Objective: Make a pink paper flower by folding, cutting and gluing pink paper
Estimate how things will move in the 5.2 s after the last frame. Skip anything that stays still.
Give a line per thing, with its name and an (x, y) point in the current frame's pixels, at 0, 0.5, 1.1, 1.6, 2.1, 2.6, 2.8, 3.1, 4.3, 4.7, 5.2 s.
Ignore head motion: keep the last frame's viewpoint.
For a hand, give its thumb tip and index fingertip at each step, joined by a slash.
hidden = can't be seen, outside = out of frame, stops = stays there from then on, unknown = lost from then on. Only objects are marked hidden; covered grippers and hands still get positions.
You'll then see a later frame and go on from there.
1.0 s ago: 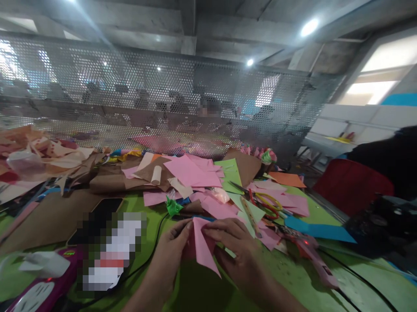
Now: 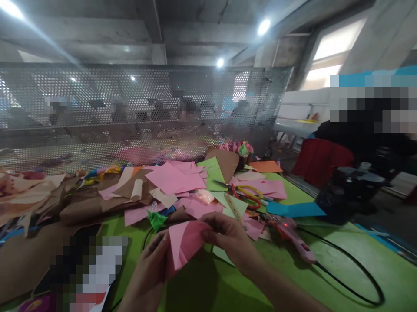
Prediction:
folded pink paper: (185, 243) (185, 244) (182, 249) (181, 252) (184, 251) (187, 255) (187, 254) (187, 250) (195, 261) (193, 250) (194, 240)
left hand: (178, 234)/(175, 230) (179, 233)/(176, 230) (174, 231)/(174, 231) (176, 232)/(174, 230) (175, 236)/(176, 228) (172, 239)/(177, 234) (173, 239)/(176, 234) (172, 236)/(174, 233) (186, 244)/(188, 240) (178, 243)/(180, 237) (180, 241)/(177, 227)
right hand: (201, 234)/(199, 224) (204, 234)/(201, 228) (204, 228)/(201, 232) (199, 233)/(199, 225) (199, 233)/(203, 228) (203, 226)/(204, 220) (205, 223)/(206, 218) (211, 213)/(208, 215) (198, 242)/(186, 239) (204, 246)/(189, 231) (200, 240)/(190, 239)

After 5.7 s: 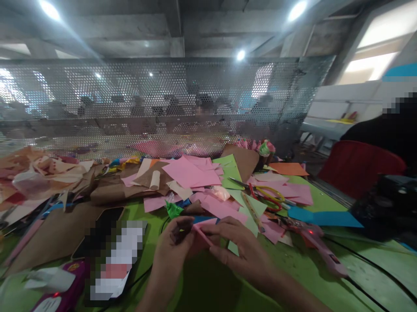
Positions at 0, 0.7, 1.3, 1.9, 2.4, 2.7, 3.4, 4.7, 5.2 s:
folded pink paper: (202, 236) (203, 246) (198, 237) (207, 245) (207, 249) (205, 245) stops
left hand: (196, 230)/(192, 219) (203, 232)/(200, 230) (185, 223)/(179, 220) (197, 227)/(191, 229) (198, 231)/(192, 231) (194, 229)/(190, 229) (206, 237)/(204, 234) (204, 253)/(208, 253) (199, 233)/(197, 229)
right hand: (211, 249)/(200, 228) (208, 238)/(201, 239) (218, 230)/(218, 217) (217, 229)/(218, 228) (216, 227)/(222, 234) (224, 224)/(216, 229) (216, 228)/(216, 236) (210, 240)/(208, 232) (216, 241)/(223, 241)

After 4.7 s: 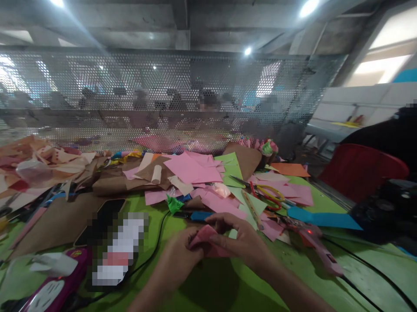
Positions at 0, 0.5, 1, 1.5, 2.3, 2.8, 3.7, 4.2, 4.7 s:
folded pink paper: (207, 239) (205, 238) (205, 237) (211, 247) (215, 249) (208, 228) (203, 239) (200, 233) (214, 249)
left hand: (204, 247)/(208, 247) (199, 228)/(197, 223) (200, 226)/(200, 235) (206, 235)/(209, 243) (207, 243)/(211, 244) (211, 235)/(208, 231) (209, 233)/(209, 232) (203, 227)/(203, 229) (207, 246)/(209, 250)
right hand: (210, 235)/(209, 227) (217, 236)/(223, 236) (212, 227)/(221, 233) (211, 226)/(213, 233) (215, 221)/(221, 235) (213, 225)/(225, 234) (211, 231)/(215, 236) (211, 231)/(217, 236) (213, 228)/(217, 233)

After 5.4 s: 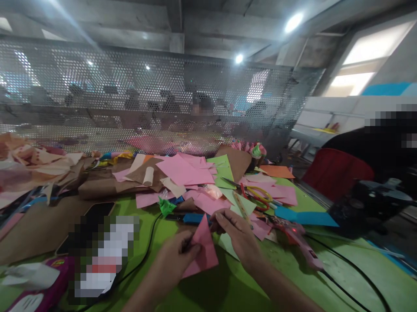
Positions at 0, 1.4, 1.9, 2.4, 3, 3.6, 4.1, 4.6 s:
folded pink paper: (203, 249) (192, 238) (195, 232) (195, 229) (196, 232) (200, 232) (199, 224) (200, 241)
left hand: (199, 245)/(200, 249) (187, 221)/(200, 237) (197, 229)/(197, 236) (197, 228)/(195, 230) (200, 231)/(196, 234) (196, 234)/(195, 240) (198, 224)/(198, 223) (196, 233)/(200, 239)
right hand: (214, 214)/(212, 226) (210, 229)/(203, 231) (208, 228)/(207, 226) (210, 220)/(211, 231) (206, 228)/(207, 235) (204, 233)/(206, 235) (203, 231)/(209, 233) (199, 233)/(204, 236)

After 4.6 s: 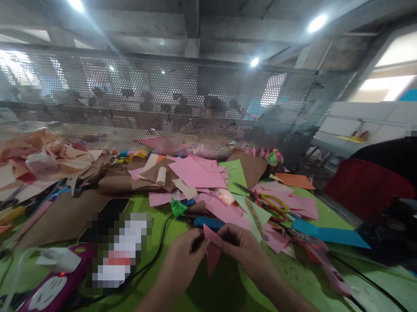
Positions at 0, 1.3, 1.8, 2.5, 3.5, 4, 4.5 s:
folded pink paper: (212, 247) (226, 237) (219, 254) (204, 235) (198, 230) (201, 232) (201, 233)
scissors with red and yellow handles: (263, 200) (263, 200) (263, 200) (263, 202) (252, 247) hidden hidden
left hand: (208, 239)/(212, 245) (210, 244)/(211, 252) (211, 254)/(221, 258) (204, 229)/(204, 231) (196, 222)/(200, 224) (199, 224)/(203, 230) (200, 225)/(203, 229)
right hand: (212, 239)/(216, 243) (234, 220)/(237, 223) (220, 235)/(222, 242) (264, 202)/(265, 196) (257, 257)/(238, 236) unknown

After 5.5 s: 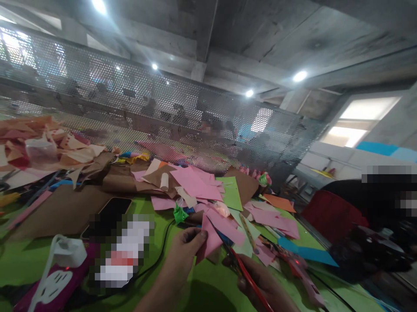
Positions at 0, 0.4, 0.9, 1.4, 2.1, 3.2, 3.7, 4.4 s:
scissors with red and yellow handles: (237, 260) (236, 258) (236, 259) (247, 250) (237, 233) hidden (242, 265) (240, 264)
right hand: (236, 278)/(222, 261) (237, 277)/(222, 257) (233, 274)/(222, 263) (238, 255)/(231, 246) (216, 242)/(222, 224) unknown

